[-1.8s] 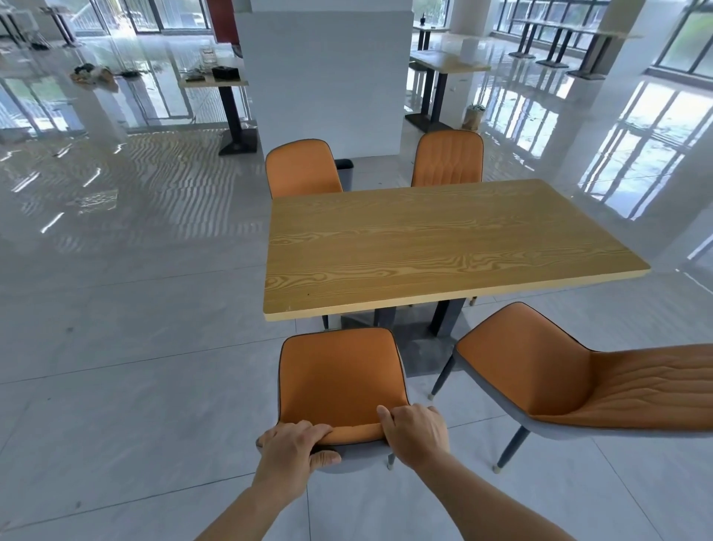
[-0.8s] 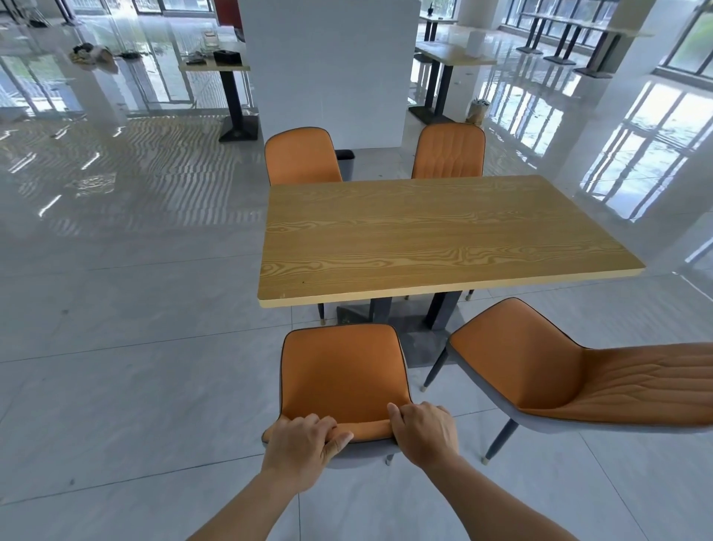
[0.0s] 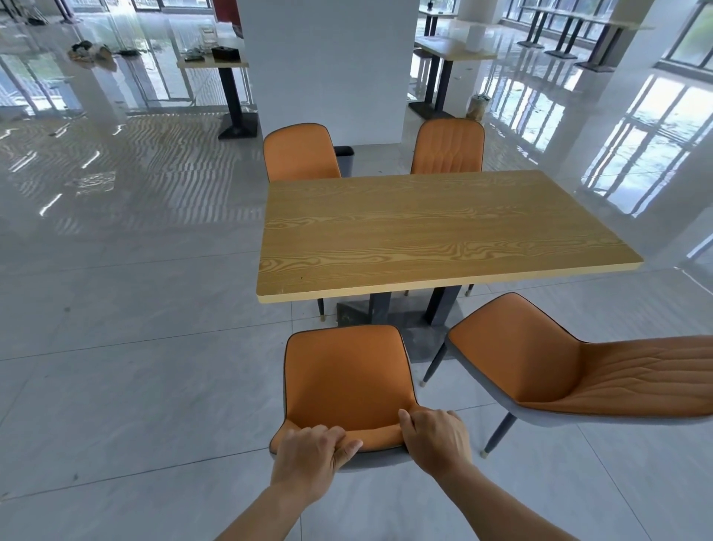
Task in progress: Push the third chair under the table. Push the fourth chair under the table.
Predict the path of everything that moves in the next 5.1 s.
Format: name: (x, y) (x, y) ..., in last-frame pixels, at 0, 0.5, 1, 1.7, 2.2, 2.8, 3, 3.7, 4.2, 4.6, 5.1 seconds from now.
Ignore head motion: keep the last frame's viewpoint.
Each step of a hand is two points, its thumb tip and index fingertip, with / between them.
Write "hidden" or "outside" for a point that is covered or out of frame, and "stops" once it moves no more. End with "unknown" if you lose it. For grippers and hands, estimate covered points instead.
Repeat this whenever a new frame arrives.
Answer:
orange padded chair with grey back: (349, 397) (347, 400) (348, 402) (341, 404) (343, 405) (340, 404) (340, 400) (326, 412) stops
left hand: (361, 438)/(340, 440) (361, 440)/(340, 445) (357, 437)/(339, 443) (335, 443)/(324, 446) (336, 435)/(323, 459) (342, 434)/(338, 437) (364, 434)/(356, 411) (548, 437)/(528, 410) (668, 404)/(642, 380) outside/(695, 371) outside
right hand: (404, 410)/(420, 444) (404, 412)/(421, 445) (405, 416)/(420, 449) (393, 423)/(414, 457) (397, 423)/(414, 451) (403, 421)/(414, 443) (424, 421)/(423, 429) (606, 425)/(597, 426) (702, 391)/(687, 382) outside outside

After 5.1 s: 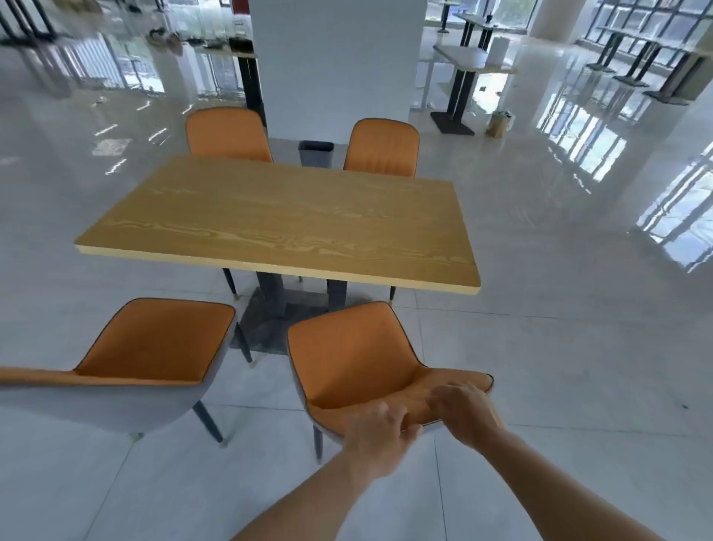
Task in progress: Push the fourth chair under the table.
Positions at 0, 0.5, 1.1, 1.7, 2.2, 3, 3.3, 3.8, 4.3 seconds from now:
orange chair with ribbed backrest: (368, 385) (366, 386) (342, 397) (346, 400) (351, 400) (358, 393) stops
left hand: (418, 421)/(401, 413) (412, 434)/(393, 420) (313, 448)/(312, 420) (324, 462)/(322, 426) (331, 458)/(325, 425) (338, 447)/(333, 416) (338, 457)/(334, 423) (344, 459)/(339, 427) (346, 453)/(340, 423)
right hand: (438, 401)/(436, 409) (424, 405)/(429, 420) (358, 419)/(365, 434) (380, 423)/(395, 458) (390, 423)/(401, 456) (396, 417)/(404, 447) (397, 427)/(406, 458) (403, 429)/(411, 460) (404, 425)/(410, 453)

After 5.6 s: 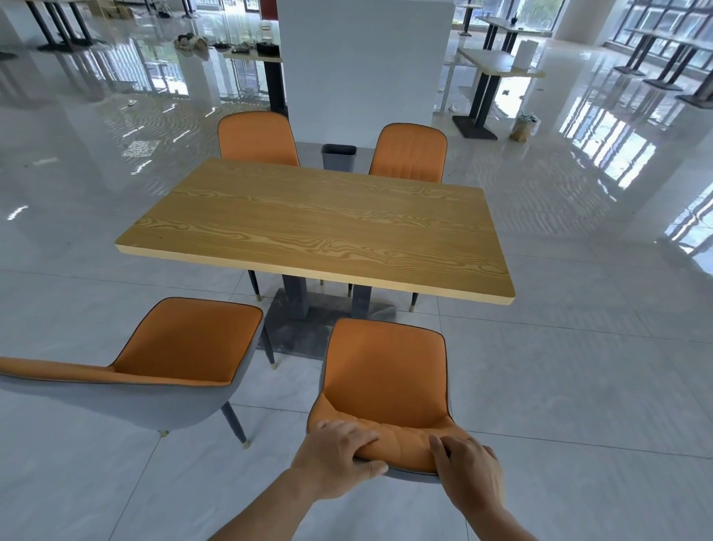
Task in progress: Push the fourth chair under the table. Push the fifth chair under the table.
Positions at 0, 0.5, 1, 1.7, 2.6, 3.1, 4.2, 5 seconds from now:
orange chair with ribbed backrest: (387, 403) (386, 402) (386, 403) (388, 399) (389, 400) (388, 399) (400, 376) (400, 376)
left hand: (387, 460)/(377, 431) (379, 426)/(369, 434) (379, 426)/(367, 436) (385, 417)/(364, 440) (385, 453)/(374, 427) (387, 451)/(374, 430) (417, 375)/(407, 338) (607, 306)/(584, 276)
right hand: (434, 438)/(442, 468) (435, 432)/(441, 465) (435, 435)/(444, 469) (441, 427)/(448, 461) (439, 424)/(446, 460) (439, 426)/(442, 456) (467, 386)/(469, 366) (666, 320)/(656, 306)

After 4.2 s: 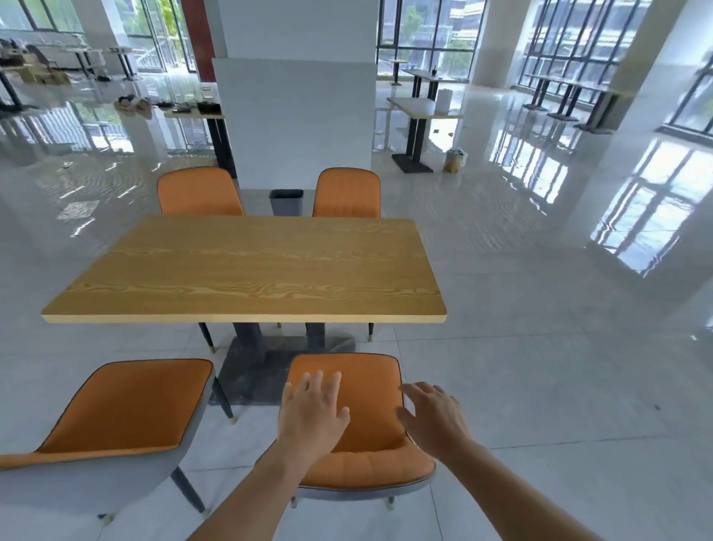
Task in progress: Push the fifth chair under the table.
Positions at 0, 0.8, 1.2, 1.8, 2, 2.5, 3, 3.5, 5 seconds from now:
left hand: (348, 400)/(338, 367) (506, 312)/(487, 289) (502, 263)/(486, 246) (454, 217)/(442, 209) (442, 207)/(430, 200) (413, 187)/(400, 183) (381, 171)/(369, 171) (365, 169)/(359, 174) (360, 175)/(362, 180)
right hand: (396, 404)/(399, 384) (555, 318)/(548, 307) (534, 269)/(530, 262) (479, 214)/(474, 211) (464, 200)/(459, 197) (427, 177)/(422, 177) (386, 160)/(381, 161) (363, 161)/(356, 165) (341, 171)/(337, 180)

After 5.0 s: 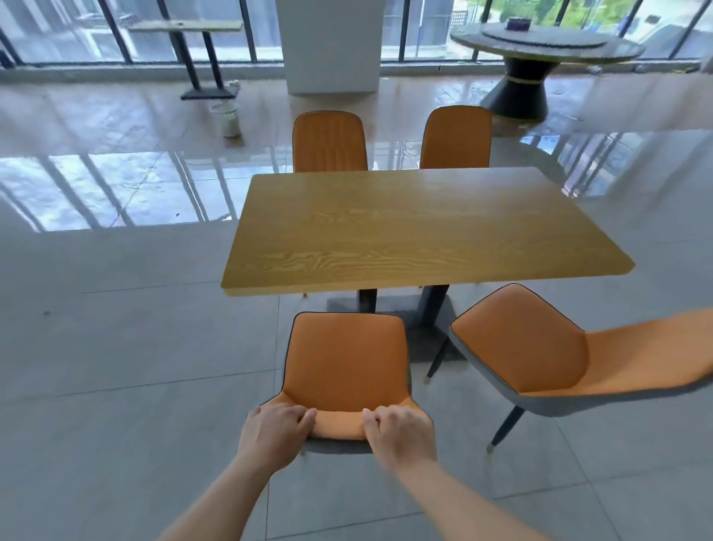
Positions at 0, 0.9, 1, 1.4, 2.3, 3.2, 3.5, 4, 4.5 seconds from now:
orange chair with stitched backrest: (348, 386) (361, 397) (361, 398) (357, 403) (352, 407) stops
left hand: (311, 404)/(302, 430) (342, 427)/(334, 450) (337, 427)/(327, 453) (341, 437)/(329, 464) (330, 440)/(320, 468) (326, 440)/(319, 464) (327, 441)/(321, 464) (326, 441)/(318, 468) (308, 446)/(307, 470)
right hand: (368, 410)/(380, 429) (406, 418)/(416, 439) (403, 422)/(416, 446) (405, 430)/(422, 455) (399, 436)/(413, 460) (398, 439)/(410, 464) (398, 438)/(410, 463) (396, 438)/(407, 464) (394, 433)/(403, 453)

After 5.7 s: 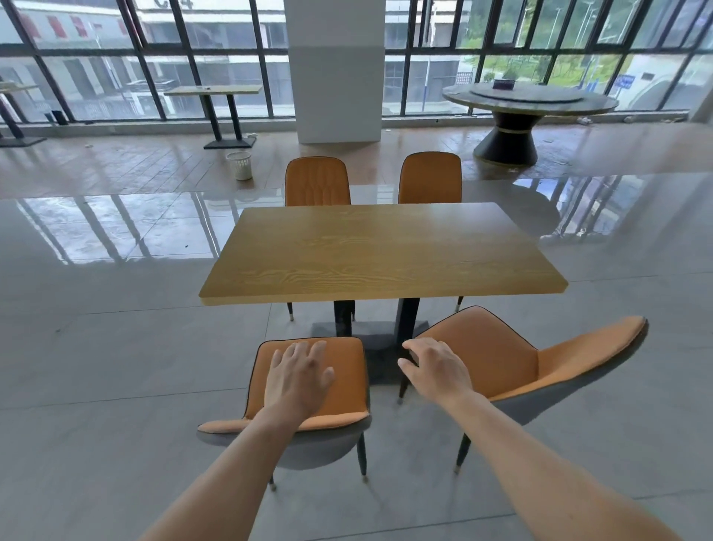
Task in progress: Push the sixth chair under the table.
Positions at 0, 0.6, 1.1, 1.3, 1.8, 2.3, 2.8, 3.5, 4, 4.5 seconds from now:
orange chair with smooth backrest: (521, 371) (521, 371) (521, 371) (521, 371) (505, 369) (497, 368) (482, 381) (482, 384) (484, 385) (488, 385)
left hand: (329, 363)/(322, 341) (472, 333)/(461, 310) (561, 314)/(551, 295) (592, 317)/(578, 303) (648, 334)/(611, 343) (633, 348)/(600, 346) (573, 381)/(540, 372) (545, 396)/(534, 381) (543, 394)/(535, 380) (553, 394)/(539, 378)
right hand: (403, 356)/(404, 342) (525, 337)/(525, 324) (595, 308)/(593, 301) (607, 303)/(602, 297) (607, 321)/(614, 331) (599, 329)/(603, 343) (575, 351)/(583, 374) (572, 364)/(587, 389) (577, 365)/(591, 392) (583, 365)/(595, 391)

